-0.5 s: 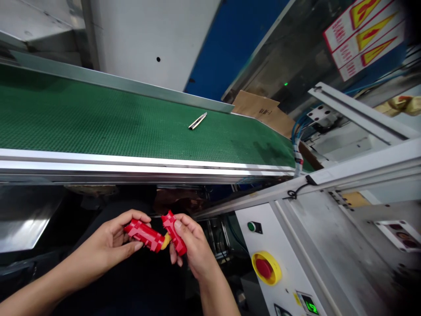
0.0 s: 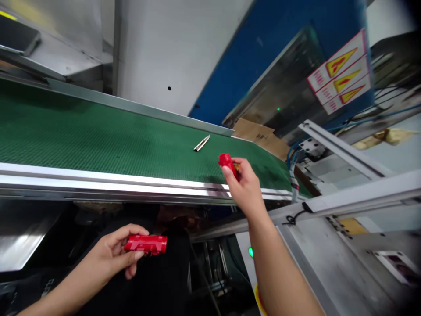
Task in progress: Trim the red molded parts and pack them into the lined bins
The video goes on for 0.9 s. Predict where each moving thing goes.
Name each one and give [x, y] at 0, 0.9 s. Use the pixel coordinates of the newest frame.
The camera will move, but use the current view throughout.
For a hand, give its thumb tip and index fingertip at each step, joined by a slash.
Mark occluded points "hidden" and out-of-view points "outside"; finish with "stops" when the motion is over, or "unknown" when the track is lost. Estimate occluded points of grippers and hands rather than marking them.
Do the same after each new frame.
red molded plastic part: [146, 244] [128, 225]
metal tweezers: [202, 143] [208, 109]
left hand: [146, 249]/[148, 235] [121, 231]/[126, 226]
right hand: [223, 170]/[225, 164] [194, 123]/[198, 115]

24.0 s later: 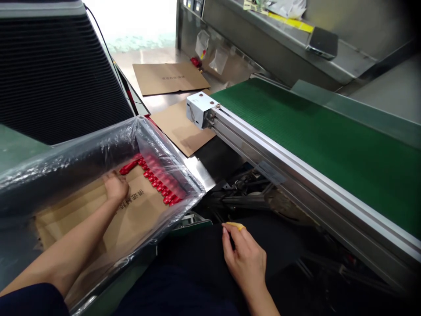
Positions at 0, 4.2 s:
plastic-lined bin: [97, 209] [97, 226]
right hand: [226, 230]/[223, 226] [171, 166]/[176, 156]

